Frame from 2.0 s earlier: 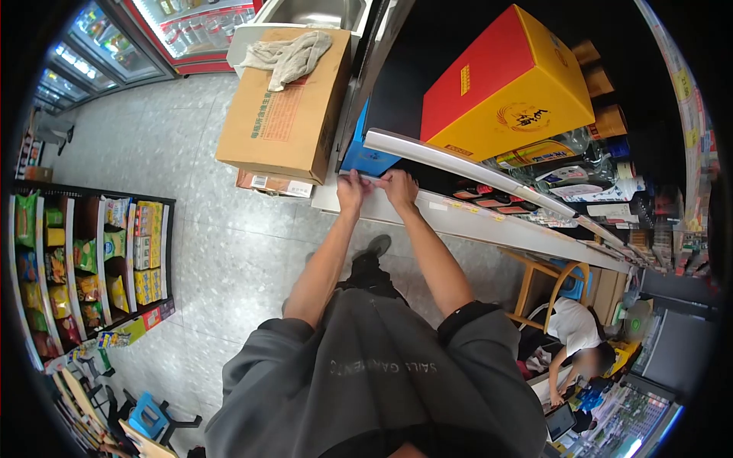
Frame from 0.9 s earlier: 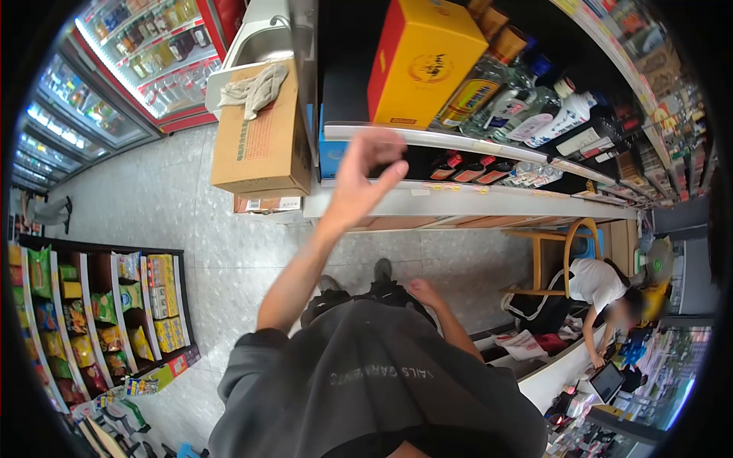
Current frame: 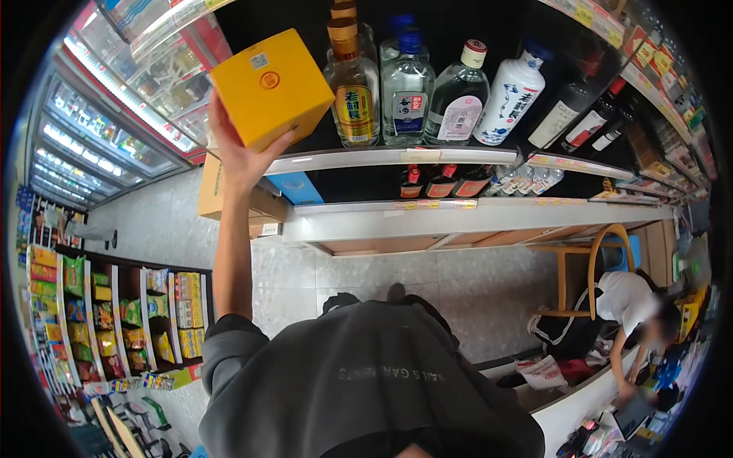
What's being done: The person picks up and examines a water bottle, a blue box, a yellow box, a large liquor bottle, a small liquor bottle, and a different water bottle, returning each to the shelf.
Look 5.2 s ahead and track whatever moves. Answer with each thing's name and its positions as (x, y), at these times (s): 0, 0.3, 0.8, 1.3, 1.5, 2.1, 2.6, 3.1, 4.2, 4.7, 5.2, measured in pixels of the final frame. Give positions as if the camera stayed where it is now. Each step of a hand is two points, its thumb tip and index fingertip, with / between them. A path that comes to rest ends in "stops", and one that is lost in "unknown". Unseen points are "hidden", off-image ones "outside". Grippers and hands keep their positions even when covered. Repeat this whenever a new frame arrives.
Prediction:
yellow and red liquor box: (273, 92) (218, 168) (328, 258) (350, 274) (346, 251) (332, 256) (324, 257) (330, 256) (345, 184) (344, 189) (338, 188)
left hand: (291, 134)/(216, 87) (215, 209)/(193, 166) (288, 258)/(302, 231) (321, 247)/(325, 226) (303, 245)/(308, 218) (282, 253)/(304, 231) (322, 220)/(344, 201) (292, 296)/(287, 250) (338, 193)/(323, 171) (335, 257)/(334, 249) (344, 266)/(344, 259)
right hand: (431, 334)/(432, 335) (452, 258)/(445, 253) (344, 293)/(312, 304) (371, 307)/(341, 302) (396, 280)/(363, 264) (398, 258)/(380, 238) (364, 306)/(340, 287) (369, 293)/(374, 230) (354, 198)/(366, 172) (350, 202)/(354, 185) (342, 202)/(348, 182)

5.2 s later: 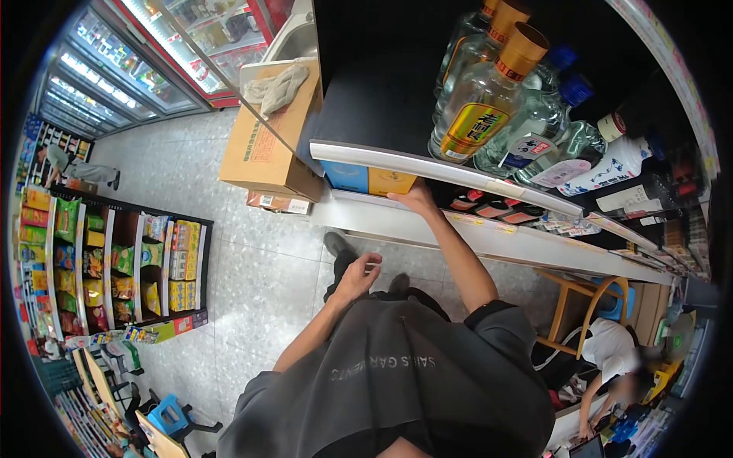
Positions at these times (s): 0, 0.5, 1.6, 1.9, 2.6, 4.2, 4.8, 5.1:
left hand: (378, 268)/(379, 260) (386, 275)/(385, 265) (338, 335)/(339, 335) (331, 344)/(338, 343) (363, 322)/(359, 319) unknown
right hand: (387, 196)/(397, 175) (399, 203)/(423, 176) (446, 350)/(443, 348) (442, 364)/(438, 363) (454, 369)/(450, 367) (482, 311)/(480, 310) (494, 300)/(491, 302) (491, 298)/(488, 299)

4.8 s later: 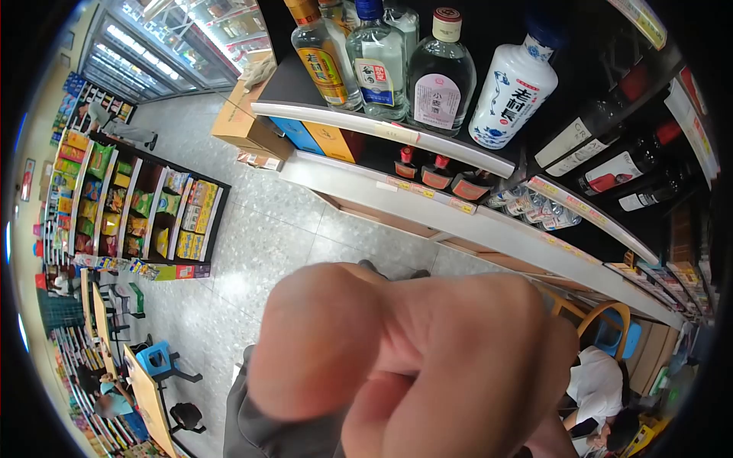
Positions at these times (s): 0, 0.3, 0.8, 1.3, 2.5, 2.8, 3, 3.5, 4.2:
left hand: outside outside outside (327, 257)/(353, 313) (330, 245)/(356, 291) (327, 351)/(349, 362) outside/(333, 440) outside/(329, 452) (325, 304)/(321, 309)
right hand: (461, 294)/(459, 296) (456, 289)/(454, 291) (450, 278)/(448, 280) (459, 292)/(457, 293) (460, 302)/(458, 304) (457, 303)/(455, 305) (454, 305)/(453, 307) (451, 305)/(449, 307) (433, 292)/(435, 292)

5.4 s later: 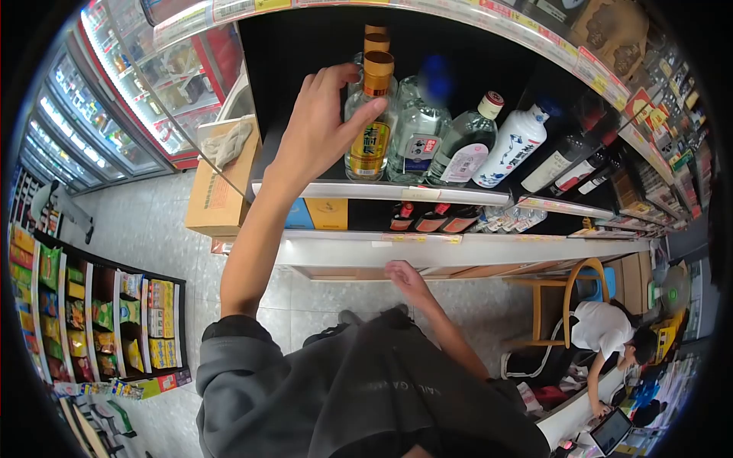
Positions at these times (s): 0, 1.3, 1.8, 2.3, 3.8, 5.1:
clear liquor bottle with gold cap and label: (370, 128) (296, 264) (303, 257) (301, 281) (370, 212) hidden
left hand: (381, 106)/(356, 76) (239, 195)/(266, 176) (273, 207)/(278, 202) (251, 223)/(273, 219) (364, 239)/(356, 214) (308, 349)/(309, 344)
right hand: (391, 276)/(388, 268) (355, 294)/(282, 316) (325, 319)/(331, 276) (340, 352)/(303, 331) (358, 216)/(367, 200) (360, 192)/(365, 187)

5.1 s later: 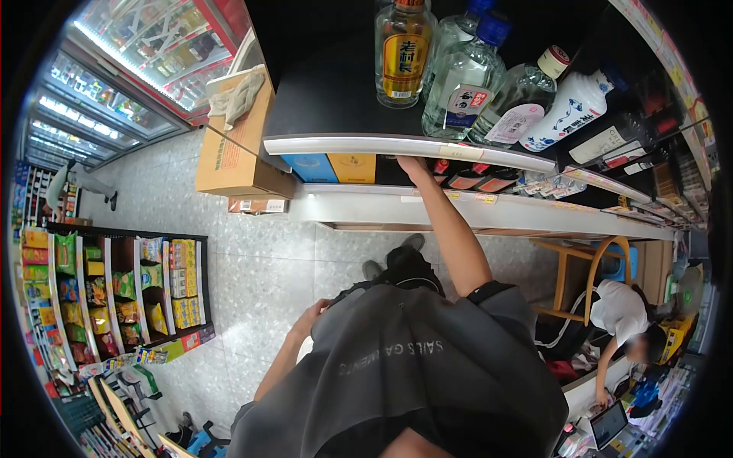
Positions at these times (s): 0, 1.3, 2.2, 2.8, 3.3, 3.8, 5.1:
clear liquor bottle with gold cap and label: (402, 55) (402, 46) (429, 315) (441, 315) (451, 342) (419, 281) (391, 166)
left hand: (330, 311)/(331, 303) (431, 27)/(407, 8) (406, 276)/(431, 259) (448, 274)/(442, 258) (435, 285)/(462, 262) (426, 289)/(419, 252) (375, 215)/(378, 200)
right hand: (389, 143)/(394, 137) (441, 280)/(431, 271) (465, 315)/(394, 344) (440, 363)/(440, 319) (453, 385)/(418, 350) (415, 301)/(413, 256) (389, 158)/(394, 148)

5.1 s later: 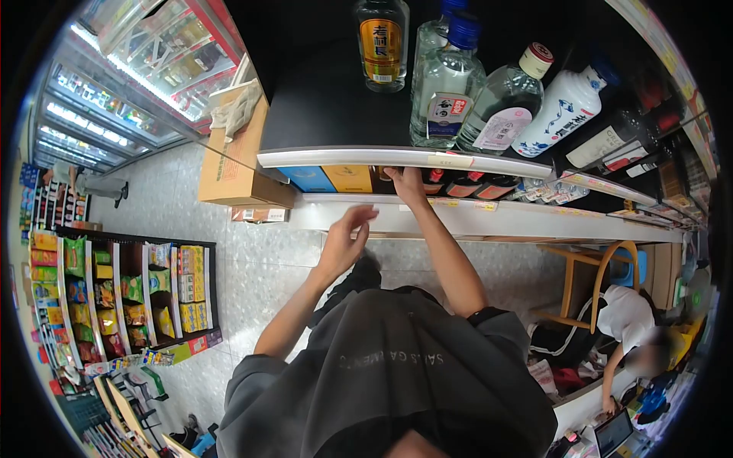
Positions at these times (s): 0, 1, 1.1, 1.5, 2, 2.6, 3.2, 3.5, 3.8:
clear liquor bottle with gold cap and label: (381, 44) (381, 44) (381, 44) (381, 44) (383, 40) (336, 76) (367, 307) (393, 304) (398, 305)
left hand: (366, 225)/(370, 210) (362, 264)/(366, 259) (361, 261)/(365, 257) (343, 221)/(350, 210) (383, 17)/outside (342, 54)/(340, 54) (316, 294)/(335, 289) (392, 298)/(403, 275) (411, 276)/(405, 274)
right hand: (384, 167)/(389, 157) (375, 172)/(381, 160) (375, 171)/(380, 160) (377, 167)/(382, 159) (397, 255)/(392, 245) (408, 275)/(400, 266) (413, 318)/(351, 355) (406, 368)/(397, 325) (421, 365)/(421, 315)

